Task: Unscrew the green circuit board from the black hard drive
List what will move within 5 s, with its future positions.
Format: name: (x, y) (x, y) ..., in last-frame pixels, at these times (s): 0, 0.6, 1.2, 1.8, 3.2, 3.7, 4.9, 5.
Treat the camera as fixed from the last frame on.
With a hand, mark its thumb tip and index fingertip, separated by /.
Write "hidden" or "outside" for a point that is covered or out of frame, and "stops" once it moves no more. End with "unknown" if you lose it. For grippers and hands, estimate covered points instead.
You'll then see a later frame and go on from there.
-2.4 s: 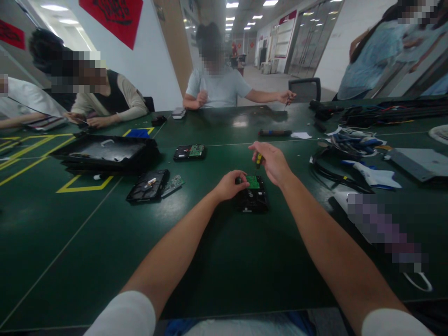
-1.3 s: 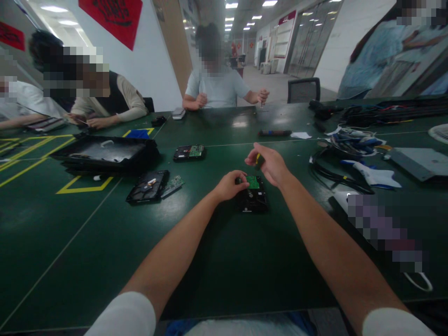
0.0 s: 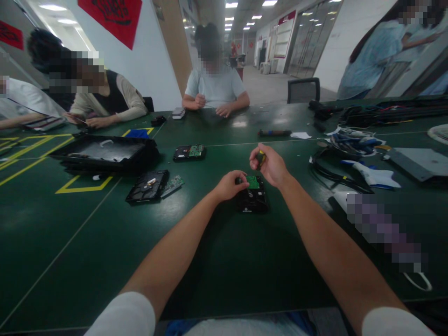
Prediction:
yellow and black screwdriver: (259, 161) (259, 164) (260, 162) (258, 160) (281, 164) (277, 169) (258, 172) (258, 172)
right hand: (260, 140)/(253, 157) (254, 146)/(254, 158) (258, 140)/(256, 155) (262, 137)/(254, 153) (272, 165)/(273, 168) (268, 177)/(271, 177) (255, 175)/(254, 176) (255, 176)/(254, 176)

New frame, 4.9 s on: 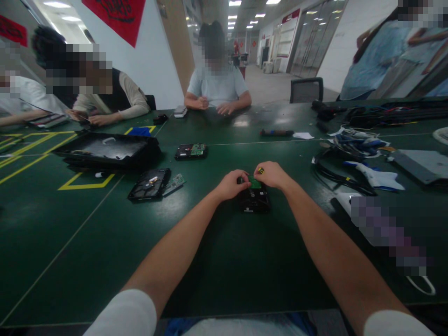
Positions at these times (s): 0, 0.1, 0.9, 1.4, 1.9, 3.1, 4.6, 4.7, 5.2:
yellow and black screwdriver: (260, 172) (260, 172) (261, 171) (261, 171) (263, 169) (261, 154) stops
right hand: (256, 175)/(256, 176) (257, 176)/(256, 176) (257, 176)/(256, 176) (256, 175)/(255, 175) (259, 172)/(258, 173) (261, 155)/(262, 144) stops

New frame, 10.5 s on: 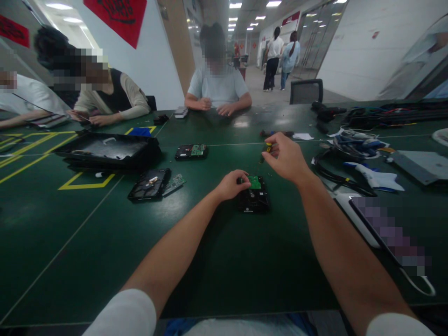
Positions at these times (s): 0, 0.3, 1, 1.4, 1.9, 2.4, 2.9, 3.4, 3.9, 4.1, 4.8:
right hand: (265, 153)/(265, 143) (264, 154)/(263, 145) (263, 155)/(262, 145) (259, 157)/(257, 148) (258, 153)/(258, 144) (262, 151)/(259, 145) (261, 152)/(259, 144) (264, 151)/(261, 145) (263, 151)/(261, 145) (265, 151)/(261, 145) (269, 149)/(267, 141)

